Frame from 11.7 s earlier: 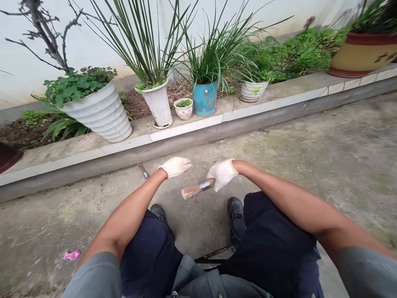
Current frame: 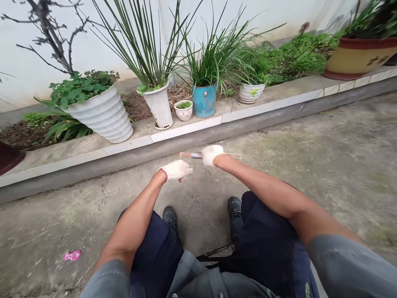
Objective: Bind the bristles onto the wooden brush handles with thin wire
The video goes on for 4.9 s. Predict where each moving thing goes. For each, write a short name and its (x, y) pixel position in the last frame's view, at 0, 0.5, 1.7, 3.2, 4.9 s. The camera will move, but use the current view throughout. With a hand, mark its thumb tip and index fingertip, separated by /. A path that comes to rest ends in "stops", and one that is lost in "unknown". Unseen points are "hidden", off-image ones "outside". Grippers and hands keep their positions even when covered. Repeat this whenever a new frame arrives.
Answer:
wooden brush with wire-wound band: (197, 166) (198, 179) (198, 157) (202, 173) hidden

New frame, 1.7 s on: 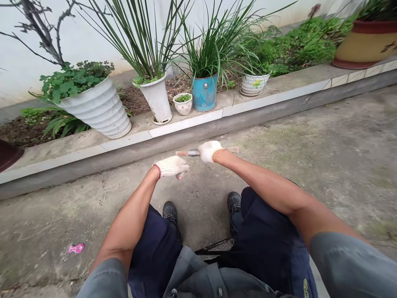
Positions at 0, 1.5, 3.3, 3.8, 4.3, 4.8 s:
wooden brush with wire-wound band: (197, 152) (201, 169) hidden (188, 154) (194, 154) (190, 182)
left hand: (189, 170)/(182, 178) (186, 169)/(181, 176) (185, 164)/(180, 170) (181, 166)/(177, 170) (187, 169)/(183, 177) (180, 161)/(176, 168)
right hand: (200, 161)/(202, 157) (210, 174)/(208, 171) unknown

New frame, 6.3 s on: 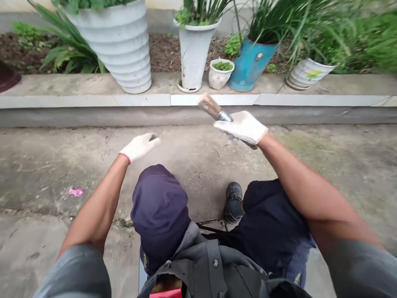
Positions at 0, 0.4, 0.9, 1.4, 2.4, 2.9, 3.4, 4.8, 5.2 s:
wooden brush with wire-wound band: (225, 118) (228, 109) (228, 118) (228, 126) (222, 155) (220, 142) (224, 131) (225, 144) (218, 158)
left hand: (161, 139)/(159, 138) (225, 128)/(223, 133) (209, 150)/(201, 152) (215, 143)/(208, 150) (219, 142)/(209, 150) (214, 147)/(206, 153) (217, 155)/(209, 162) (217, 156)/(208, 163) (214, 149)/(205, 155)

